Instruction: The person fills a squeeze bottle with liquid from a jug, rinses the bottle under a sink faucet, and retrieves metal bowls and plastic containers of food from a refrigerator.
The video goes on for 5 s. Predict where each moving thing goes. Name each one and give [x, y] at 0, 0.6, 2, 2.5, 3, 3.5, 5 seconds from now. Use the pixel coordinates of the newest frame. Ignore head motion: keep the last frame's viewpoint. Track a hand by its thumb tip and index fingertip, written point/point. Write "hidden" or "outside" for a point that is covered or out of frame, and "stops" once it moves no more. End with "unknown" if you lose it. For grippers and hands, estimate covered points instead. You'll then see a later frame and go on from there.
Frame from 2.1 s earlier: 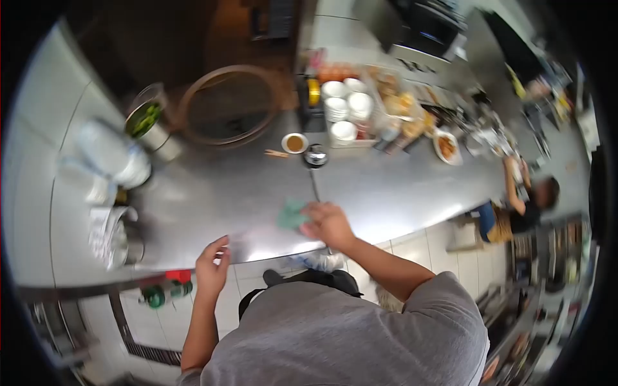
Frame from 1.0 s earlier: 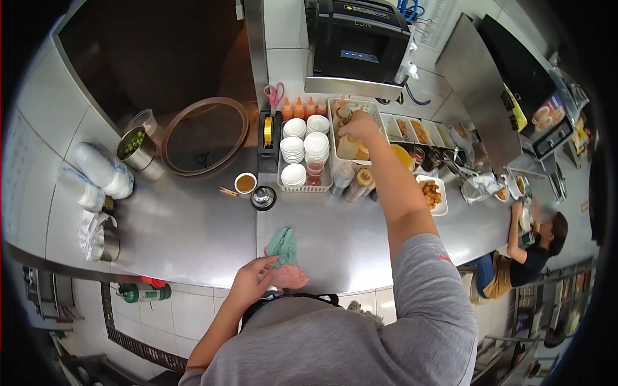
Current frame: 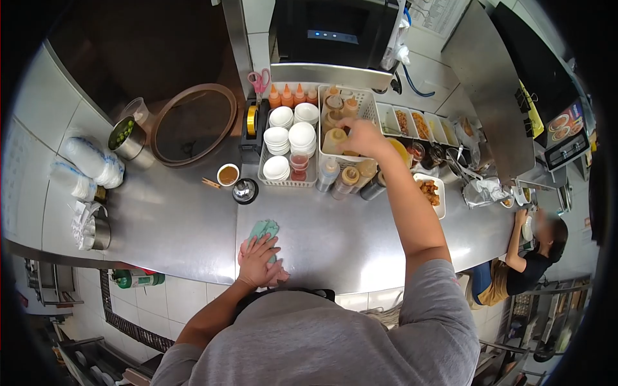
large squeeze bottle with a little yellow sauce: [334, 142] [359, 148] [287, 210] stops
dark sauce squeeze bottle: [374, 187] [374, 187] [376, 188] [395, 113] [357, 112] [358, 119] hidden
left hand: [280, 261]/[278, 250] [279, 263]/[277, 251] [291, 256]/[280, 226] [280, 249]/[281, 230] [279, 247]/[280, 230] [282, 250]/[281, 228] [284, 264]/[261, 230]
right hand: [342, 148]/[341, 125] [371, 158]/[388, 127] [374, 188]/[386, 171] [397, 115]/[414, 100] [361, 110]/[360, 94] [348, 98]/[343, 85] [322, 81]/[329, 75]

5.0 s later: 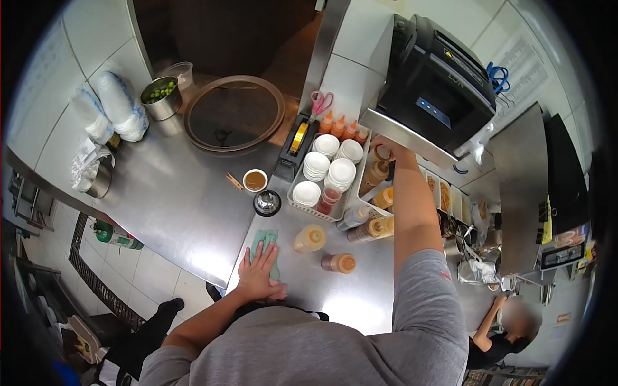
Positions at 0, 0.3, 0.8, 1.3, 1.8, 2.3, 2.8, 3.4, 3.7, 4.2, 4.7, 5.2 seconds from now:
orange-red sauce squeeze bottle: [338, 263] [338, 263] [338, 263] [338, 263] [338, 263] [338, 263] [338, 263] [355, 258] [402, 283] [386, 279] [433, 303] [415, 277]
dark red sauce squeeze bottle with cap tether: hidden hidden [393, 282] [319, 332] [371, 314] [370, 294] [371, 282] stops
translucent nozzle cap: hidden hidden [420, 291] [357, 327] [404, 329] [402, 296] [381, 284] [361, 271] stops
orange-stained nozzle cap: [347, 263] [347, 263] [347, 263] [347, 263] [347, 263] [347, 263] [347, 263] [365, 254] [375, 260] [399, 273] [408, 300] hidden
left hand: [284, 287]/[274, 248] [283, 287]/[277, 250] [282, 307]/[289, 274] [305, 350]/[325, 335] [354, 326]/[361, 307] [367, 310]/[370, 291] [354, 298]/[358, 277] [365, 271]/[354, 249] [406, 299]/[400, 275] [397, 305]/[387, 273] [381, 286]/[396, 259] [400, 293]/[408, 271]
right hand: [377, 127]/[385, 123] [387, 129]/[393, 121] [402, 291]/[419, 275] [341, 316]/[354, 322] [414, 312]/[415, 296] [397, 306]/[395, 291] [403, 285]/[400, 273] [410, 266]/[412, 247] [412, 275]/[416, 266] [409, 316]/[408, 293] [440, 308]/[461, 295] [396, 292]/[425, 271]

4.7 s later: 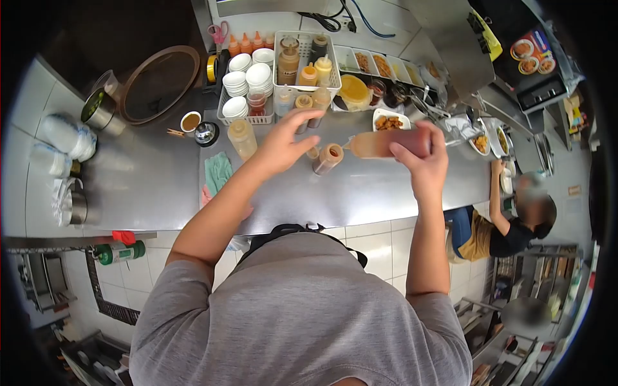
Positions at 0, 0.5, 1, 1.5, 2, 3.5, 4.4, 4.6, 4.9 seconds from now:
orange-red sauce squeeze bottle: [388, 145] [355, 127] [357, 124] [357, 124] [359, 124] [282, 154] stops
translucent nozzle cap: [313, 152] [313, 152] [313, 152] [313, 152] [313, 152] [313, 152] [303, 156] [311, 189] [322, 181]
orange-stained nozzle cap: [351, 146] hidden hidden hidden hidden [284, 145] stops
left hand: [314, 142]/[316, 109] [344, 147]/[345, 123] [350, 132]/[347, 118] [350, 130]/[346, 119] [348, 129]/[348, 118] [291, 165]/[274, 143] [306, 165]/[299, 156] [313, 198]/[309, 182] [353, 186]/[364, 158]
right hand: [395, 144]/[417, 125] [336, 144]/[360, 113] [338, 132]/[354, 114] [338, 128]/[352, 112] [341, 128]/[354, 114] [345, 148]/[339, 133] [352, 148]/[350, 142] [354, 184]/[351, 180] [349, 181]/[344, 160]

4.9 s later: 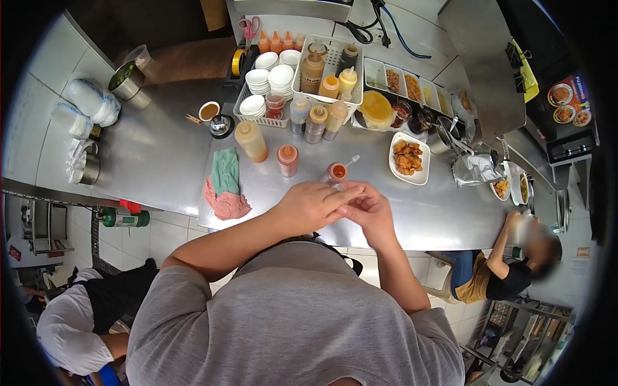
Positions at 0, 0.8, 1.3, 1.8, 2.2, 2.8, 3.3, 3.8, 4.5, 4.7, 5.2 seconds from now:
dark red sauce squeeze bottle with cap tether: [335, 174] [332, 178] [332, 176] [336, 175] [336, 175] [353, 212] [350, 177] [348, 185] [345, 120] [345, 47] [332, 46]
translucent nozzle cap: [319, 198] [361, 179] [338, 173] [335, 171] [339, 171] [383, 163] [375, 173] [367, 184] [373, 114] [361, 55] hidden
left hand: [343, 214]/[360, 188] [324, 194]/[321, 166] [332, 189]/[332, 161] [334, 192]/[332, 166] [336, 190]/[333, 164] [347, 213]/[383, 198] [366, 204]/[354, 160] [355, 218]/[348, 173] [346, 151]/[308, 67] [292, 147]/[261, 87] [275, 194]/[270, 167]
right hand: [340, 208]/[342, 183] [360, 196]/[354, 170] [336, 178]/[332, 162] [339, 184]/[345, 167] [328, 182]/[343, 173] [412, 195]/[374, 132] [343, 160]/[347, 149] [380, 175]/[383, 148] [333, 137]/[354, 91] [343, 61]/[355, 36] [328, 53]/[331, 40]

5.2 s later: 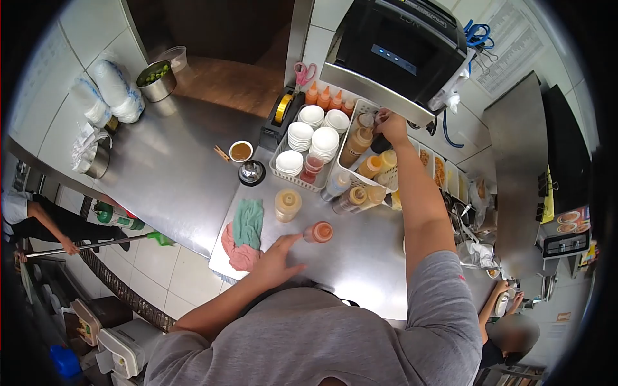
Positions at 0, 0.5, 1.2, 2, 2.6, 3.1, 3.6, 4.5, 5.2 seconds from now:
orange-red sauce squeeze bottle: [318, 233] [355, 238] [404, 314] [373, 259] stops
orange-stained nozzle cap: [323, 232] [373, 233] [422, 311] [399, 290] [388, 279] stops
silver foil sauce pouch: hidden hidden hidden hidden hidden hidden hidden [482, 331] [456, 312]
left hand: [303, 266]/[303, 239] [353, 251]/[350, 230] [387, 332]/[394, 316] [375, 281]/[374, 259] [433, 307]/[438, 302] [441, 310]/[444, 303] [491, 307]/[493, 298] [495, 348]/[513, 321] [345, 261]/[340, 251]
right hand: [376, 126]/[381, 113] [352, 233]/[372, 226] [418, 338]/[430, 314] [412, 294]/[423, 281] unknown

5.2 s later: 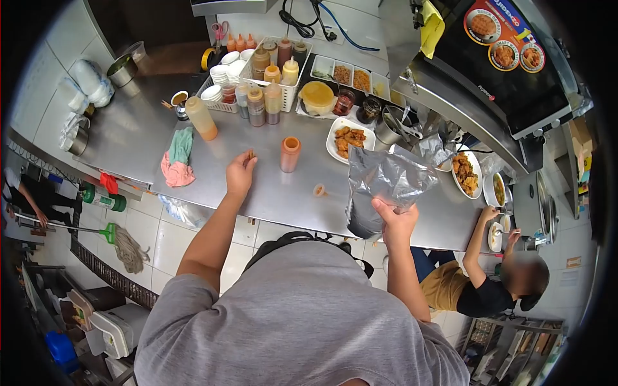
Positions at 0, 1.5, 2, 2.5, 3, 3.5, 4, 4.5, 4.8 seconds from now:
silver foil sauce pouch: [384, 187] [354, 163] [339, 159] [332, 151] [328, 148] [329, 146] [327, 145] [323, 144] [322, 144]
left hand: [255, 158]/[251, 151] [348, 185]/[335, 147] [337, 166]/[349, 164] [327, 153]/[345, 155] [323, 148]/[344, 149] [322, 146]/[345, 147] [321, 143]/[344, 147] stops
right hand: [374, 201]/[389, 188] [344, 187]/[359, 170] [337, 169]/[348, 154] [335, 161]/[350, 147] [332, 157]/[347, 141] [334, 154]/[350, 141] [332, 151]/[351, 136] stops

